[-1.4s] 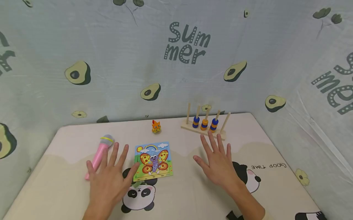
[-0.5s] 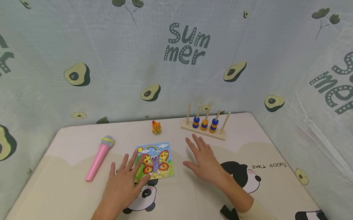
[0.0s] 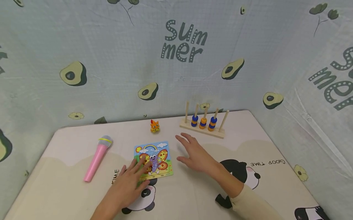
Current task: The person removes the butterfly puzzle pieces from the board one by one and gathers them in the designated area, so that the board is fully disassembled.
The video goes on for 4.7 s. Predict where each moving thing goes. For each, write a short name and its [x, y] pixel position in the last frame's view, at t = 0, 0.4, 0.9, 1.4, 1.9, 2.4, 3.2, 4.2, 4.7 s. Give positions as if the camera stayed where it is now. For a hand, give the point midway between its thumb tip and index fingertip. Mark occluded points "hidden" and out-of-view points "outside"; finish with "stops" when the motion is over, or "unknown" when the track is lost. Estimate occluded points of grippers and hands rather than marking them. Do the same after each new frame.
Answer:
puzzle piece with yellow sun: [141, 151] [141, 151] [141, 151] [141, 151] [141, 151] [141, 151] [141, 150] [142, 150] [151, 148]
left hand: [148, 171] [148, 175] [149, 178] unknown
right hand: [174, 148] [166, 150] [157, 149] [147, 149] [140, 150] [140, 151] [140, 151] [140, 151] [148, 149]

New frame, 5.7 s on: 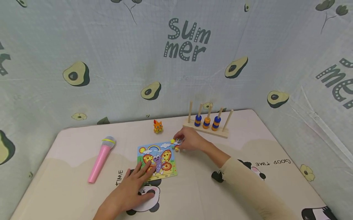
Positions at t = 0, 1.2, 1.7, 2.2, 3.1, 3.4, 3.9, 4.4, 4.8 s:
right hand: [173, 144] [177, 145] [177, 145] [177, 143] [167, 146] [163, 147] [156, 150] [152, 151] [151, 152]

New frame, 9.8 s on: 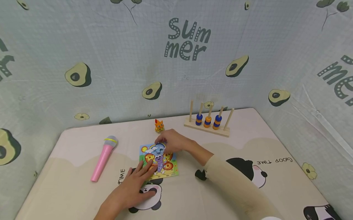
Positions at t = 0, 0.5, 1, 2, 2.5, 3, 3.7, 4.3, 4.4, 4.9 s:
puzzle piece with rainbow: [160, 147] [167, 145] [174, 143] [186, 140] [188, 140] [191, 140] stops
right hand: [157, 149] [163, 146] [172, 143] [185, 140] [187, 140] [191, 140] stops

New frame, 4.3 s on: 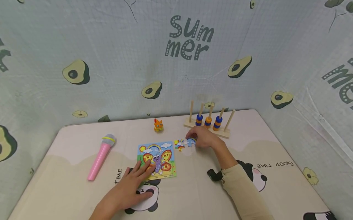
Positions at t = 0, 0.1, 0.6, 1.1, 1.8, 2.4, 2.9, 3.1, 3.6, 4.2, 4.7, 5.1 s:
puzzle piece with cloud and wing tip: [167, 147] [167, 147] [167, 147] [167, 147] [167, 147] [167, 147] [166, 147] [166, 147] [166, 147] [167, 145] [170, 144] [175, 142]
right hand: [191, 142] [191, 142] [191, 141] [175, 145] [161, 152] [162, 152] [161, 151] [160, 149] [161, 149] [162, 148] [166, 145] [171, 143]

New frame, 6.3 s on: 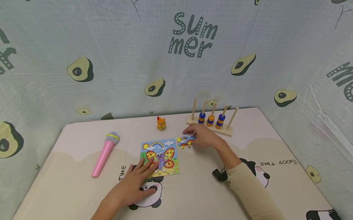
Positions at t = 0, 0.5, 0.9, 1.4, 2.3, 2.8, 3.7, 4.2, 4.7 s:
puzzle piece with cloud and wing tip: [189, 139] [195, 138] [199, 136] [203, 137] [206, 138] [206, 138] [206, 138] [205, 138] hidden
right hand: [185, 138] [191, 137] [197, 136] [202, 135] [204, 137] [204, 139] [204, 138] [200, 138] [185, 143]

